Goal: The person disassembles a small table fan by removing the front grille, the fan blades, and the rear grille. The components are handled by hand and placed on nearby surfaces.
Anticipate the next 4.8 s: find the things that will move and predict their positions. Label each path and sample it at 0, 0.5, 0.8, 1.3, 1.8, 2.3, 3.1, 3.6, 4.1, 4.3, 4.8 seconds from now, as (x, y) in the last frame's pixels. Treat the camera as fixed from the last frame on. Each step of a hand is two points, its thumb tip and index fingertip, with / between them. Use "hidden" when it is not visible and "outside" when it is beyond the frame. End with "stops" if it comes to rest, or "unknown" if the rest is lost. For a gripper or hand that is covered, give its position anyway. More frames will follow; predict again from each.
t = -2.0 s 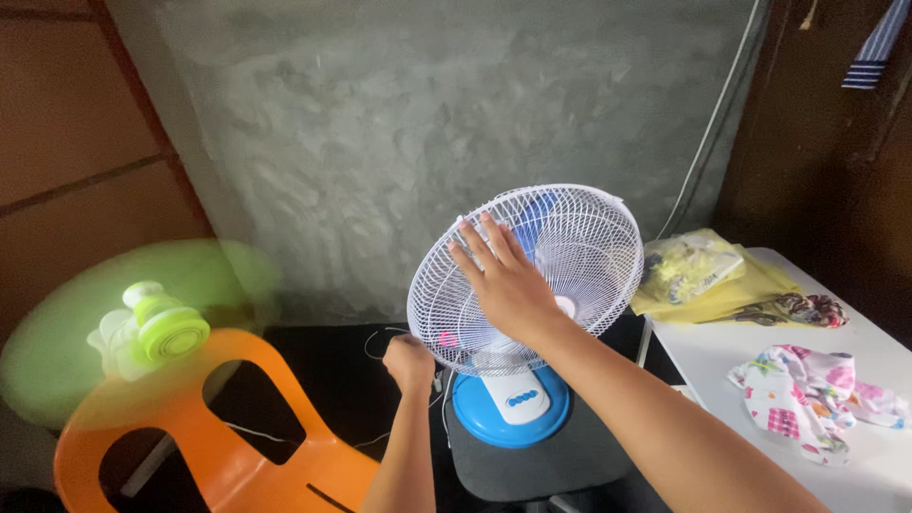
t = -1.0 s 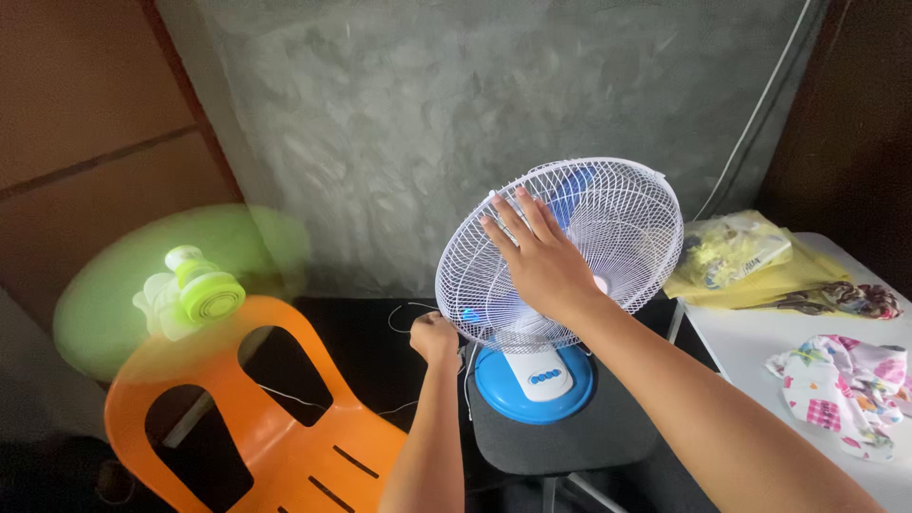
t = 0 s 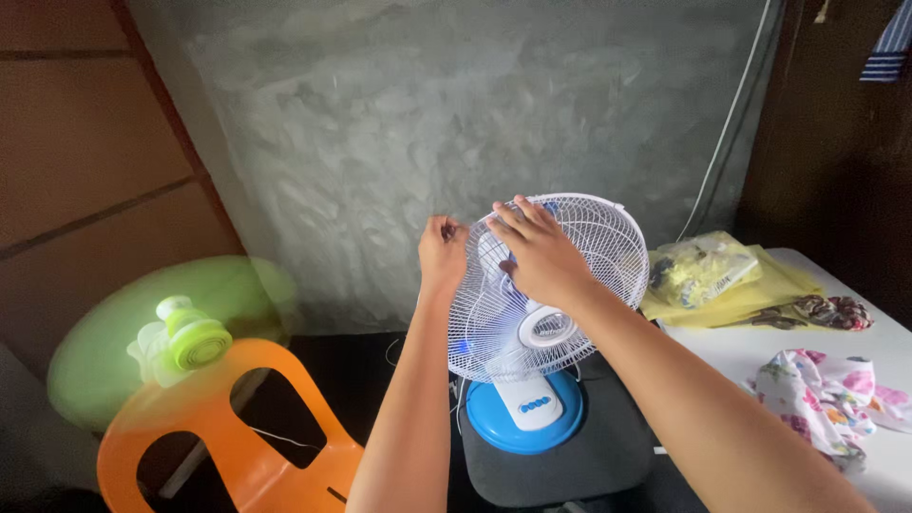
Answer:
white wire front fan grille: (544, 292) (533, 289) (525, 290) (525, 290) (523, 290) (523, 296) (526, 295) (526, 289) (528, 287) stops
left hand: (465, 227)/(458, 227) (460, 224)/(451, 221) (529, 224)/(505, 195) (546, 247)/(507, 201) (545, 247)/(509, 202) (548, 242)/(509, 200) (550, 245)/(512, 204) (548, 245)/(509, 202) (551, 244)/(510, 200) (552, 241)/(512, 199) (537, 242)/(491, 202)
right hand: (504, 265)/(491, 221) (540, 238)/(549, 199) (609, 199)/(616, 204) (609, 204)/(609, 207) (612, 202)/(614, 207) (614, 204)/(622, 213) (609, 205)/(616, 207) (606, 194)/(616, 207) (630, 201)/(624, 216) (645, 246)/(638, 259) (647, 277)/(630, 271)

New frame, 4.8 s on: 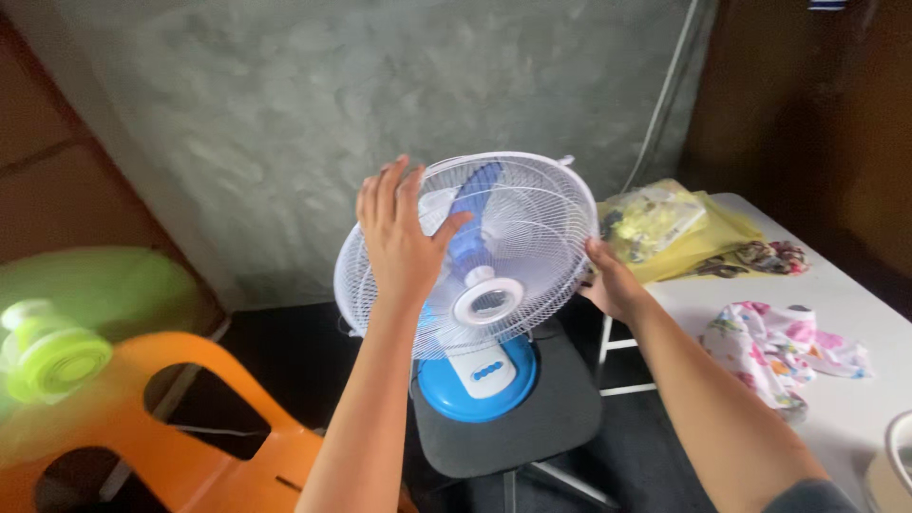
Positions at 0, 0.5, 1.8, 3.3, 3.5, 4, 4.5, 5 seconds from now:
left hand: (470, 214)/(413, 170) (431, 267)/(351, 224) (421, 266)/(365, 210) (411, 261)/(357, 207) (416, 255)/(363, 199) (560, 301)/(586, 259) (553, 291)/(579, 267) (557, 292)/(578, 263)
right hand: (593, 241)/(578, 233) (588, 248)/(591, 235) (561, 156)/(560, 158) (585, 269)/(572, 273) (588, 269)/(579, 271) (586, 268)/(576, 268) (589, 253)/(572, 263) (595, 251)/(583, 264)

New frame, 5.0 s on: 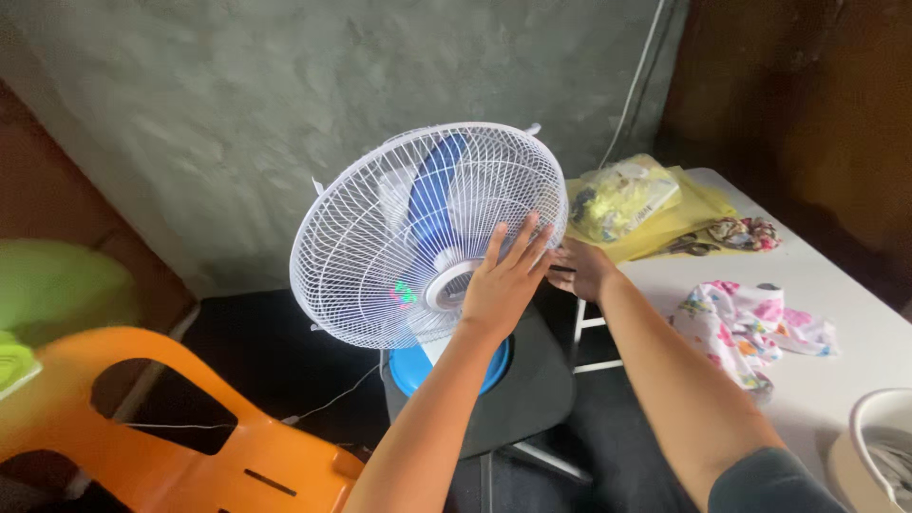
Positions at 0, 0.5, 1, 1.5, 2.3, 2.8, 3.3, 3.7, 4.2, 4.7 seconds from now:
white wire front fan grille: (430, 239) (368, 275) (392, 253) (396, 251) (414, 335) (404, 291) (432, 249) (431, 241) (445, 228) (452, 225)
left hand: (524, 283)/(545, 251) (430, 305)/(439, 285) (447, 301)/(455, 285) (422, 308)/(416, 297) (234, 369)/(236, 342) (230, 335)/(240, 315) (270, 253)/(270, 244) (282, 241)/(277, 236) (296, 236)/(279, 232) (306, 224)/(287, 224)
right hand: (568, 236)/(556, 249) (556, 242)/(546, 253) (520, 252)/(539, 224) (535, 217)/(527, 210) (558, 273)/(546, 270) (575, 250)/(567, 250) (582, 249)/(560, 238) (586, 273)/(574, 281) (473, 317)/(455, 312) (477, 320)/(454, 317)

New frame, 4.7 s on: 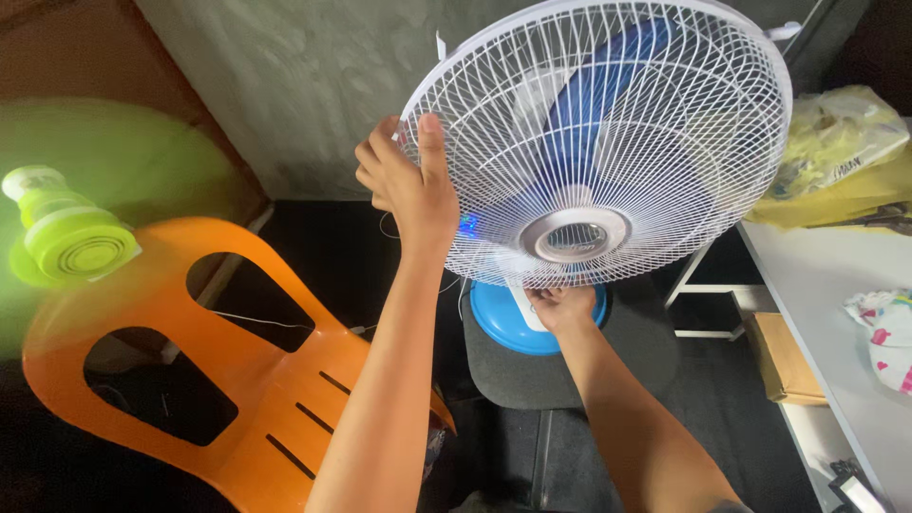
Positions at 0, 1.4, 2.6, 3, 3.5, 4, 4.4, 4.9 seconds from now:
white wire front fan grille: (587, 151) (620, 187) (586, 151) (589, 154) (594, 157) (624, 161) (610, 179) (594, 185)
left hand: (433, 122)/(398, 123) (468, 190)/(421, 168) (423, 143)/(395, 147) (425, 146)/(398, 148) (439, 160)/(397, 156) (473, 170)/(425, 153) (498, 143)/(441, 126) (465, 150)/(415, 137)
right hand: (580, 270)/(549, 263) (579, 268)/(557, 267) (554, 284)/(556, 268) (547, 283)/(552, 262) (549, 274)/(550, 264) (689, 257)/(657, 244) (766, 216)/(738, 182) (686, 156)/(798, 39)

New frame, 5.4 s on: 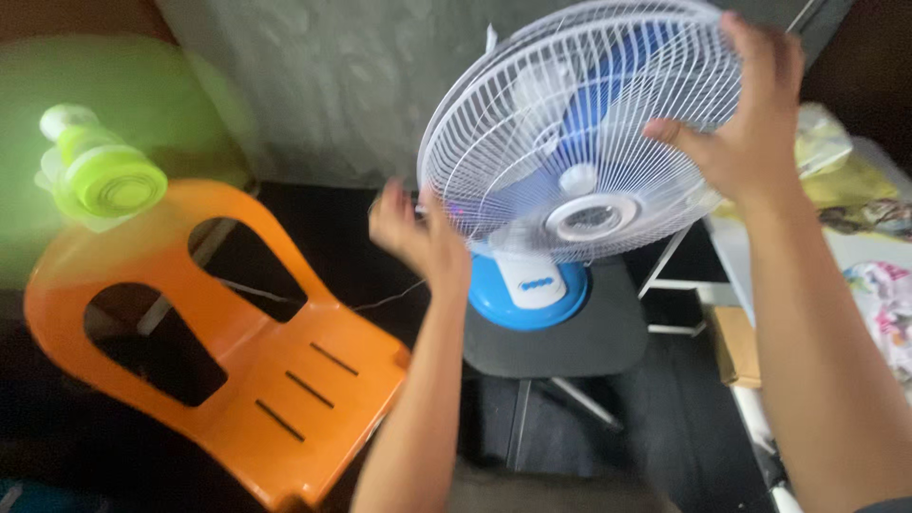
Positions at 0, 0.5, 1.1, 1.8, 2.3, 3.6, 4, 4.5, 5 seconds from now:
white wire front fan grille: (587, 143) (574, 149) (577, 147) (574, 141) (570, 147) (631, 245) (568, 293) (514, 328) (504, 390)
left hand: (434, 195)/(398, 187) (532, 270)/(535, 261) (530, 263)/(533, 261) (528, 264)/(531, 262) (525, 264)/(531, 255) (505, 293)/(524, 284) (410, 316)/(443, 306) (340, 341)/(392, 335) (378, 424)/(355, 368)
right hand: (641, 141)/(728, 31) (648, 136)/(732, 32) (650, 135)/(736, 30) (650, 134)/(735, 27) (648, 142)/(738, 30) (718, 210)/(762, 173) (639, 254)/(670, 220) (630, 253)/(634, 279) (612, 390)/(634, 392)

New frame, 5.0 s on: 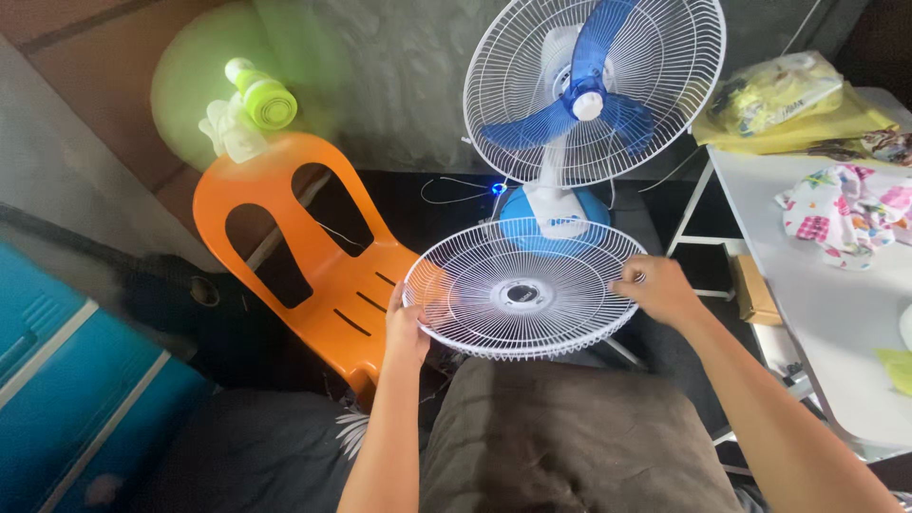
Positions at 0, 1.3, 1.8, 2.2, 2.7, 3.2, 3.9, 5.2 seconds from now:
white wire front fan grille: (524, 289) (535, 286) (558, 290) (469, 284) (376, 294) (371, 287) (381, 287) (388, 273)
left hand: (424, 312)/(407, 275) (442, 317)/(427, 293) (462, 309)/(457, 291) (387, 320)/(383, 308) (310, 348)/(304, 343) (320, 345)/(303, 356) (446, 295)/(443, 289) (572, 119)/(564, 107)
right hand: (613, 288)/(632, 290) (643, 314)/(650, 284) (663, 326)/(669, 304) (567, 296)/(569, 274) (470, 283)/(472, 261) (467, 277)/(466, 272) (586, 264)/(577, 262) (589, 110)/(605, 123)

